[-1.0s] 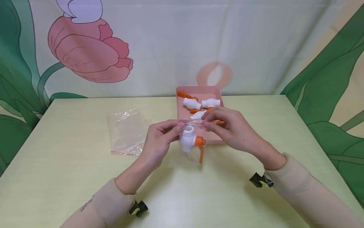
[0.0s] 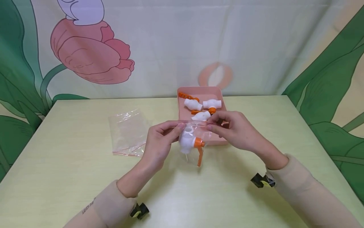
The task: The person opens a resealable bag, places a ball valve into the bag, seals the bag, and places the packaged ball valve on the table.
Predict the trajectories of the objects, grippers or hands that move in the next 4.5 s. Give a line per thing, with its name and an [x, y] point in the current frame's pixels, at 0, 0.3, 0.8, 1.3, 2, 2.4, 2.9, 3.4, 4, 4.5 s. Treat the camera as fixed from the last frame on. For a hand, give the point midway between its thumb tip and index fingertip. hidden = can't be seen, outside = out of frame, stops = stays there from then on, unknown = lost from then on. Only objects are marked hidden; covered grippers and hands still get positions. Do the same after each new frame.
white and orange ball valve in clear bag: [191, 142] [192, 142] [189, 142] [188, 141] [199, 138] [199, 140] [195, 140] [195, 143] [197, 143] [199, 145]
left hand: [181, 123] [183, 124] [180, 123] [179, 122] [186, 124] [187, 126] [186, 126] [187, 127] [188, 128] [192, 130]

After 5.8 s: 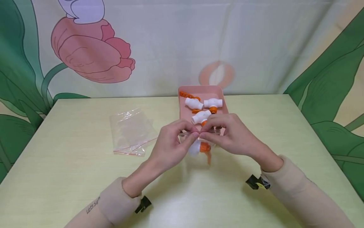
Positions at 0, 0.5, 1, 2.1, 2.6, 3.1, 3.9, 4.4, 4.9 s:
white and orange ball valve in clear bag: [198, 148] [199, 144] [199, 141] [202, 141] [202, 141] [199, 138] [199, 130] [200, 130] [203, 132]
left hand: [193, 132] [191, 132] [188, 130] [188, 134] [187, 131] [182, 128] [183, 124] [183, 124] [186, 127]
right hand: [195, 135] [198, 132] [202, 130] [208, 126] [207, 121] [201, 127] [191, 129] [192, 128] [196, 130]

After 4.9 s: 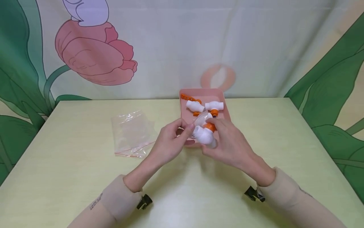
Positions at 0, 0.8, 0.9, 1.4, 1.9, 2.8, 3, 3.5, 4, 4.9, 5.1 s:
white and orange ball valve in clear bag: [205, 134] [212, 118] [213, 118] [222, 113] [242, 106] [256, 119] [257, 120] [261, 119] [263, 120] [269, 121] [269, 121]
left hand: [188, 129] [189, 126] [189, 126] [191, 127] [189, 144] [175, 145] [171, 145] [166, 141] [154, 136] [147, 138] [146, 137]
right hand: [198, 132] [201, 129] [201, 129] [208, 126] [225, 119] [243, 124] [245, 125] [246, 125] [249, 124] [240, 119] unknown

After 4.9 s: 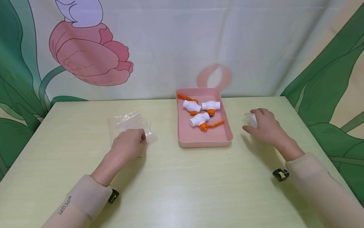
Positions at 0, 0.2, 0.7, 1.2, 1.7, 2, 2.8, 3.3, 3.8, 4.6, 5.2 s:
clear resealable bag: [135, 134] [135, 134] [137, 134] [142, 131] [153, 130] [161, 131] [173, 133] [174, 133] [177, 133] [179, 134] [183, 134]
left hand: [144, 138] [143, 137] [146, 137] [155, 134] [163, 131] [169, 131] [185, 135] stops

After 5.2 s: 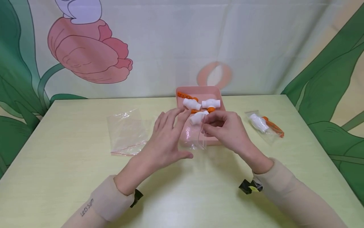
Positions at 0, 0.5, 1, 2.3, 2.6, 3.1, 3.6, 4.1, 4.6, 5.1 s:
left hand: [187, 132] [186, 131] [186, 131] [184, 130] [184, 129] [183, 128] [183, 129] [180, 128] [178, 128] [178, 130]
right hand: [197, 124] [197, 124] [197, 125] [194, 125] [190, 126] [192, 124] [194, 126] [194, 124] [201, 113] [201, 115]

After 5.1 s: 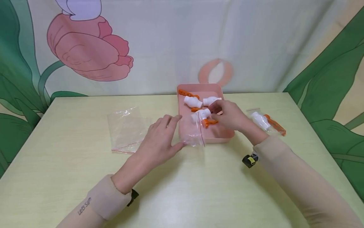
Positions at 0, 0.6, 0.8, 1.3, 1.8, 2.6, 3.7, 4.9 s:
right hand: [203, 113] [199, 113] [199, 113] [199, 113] [198, 114] [196, 113] stops

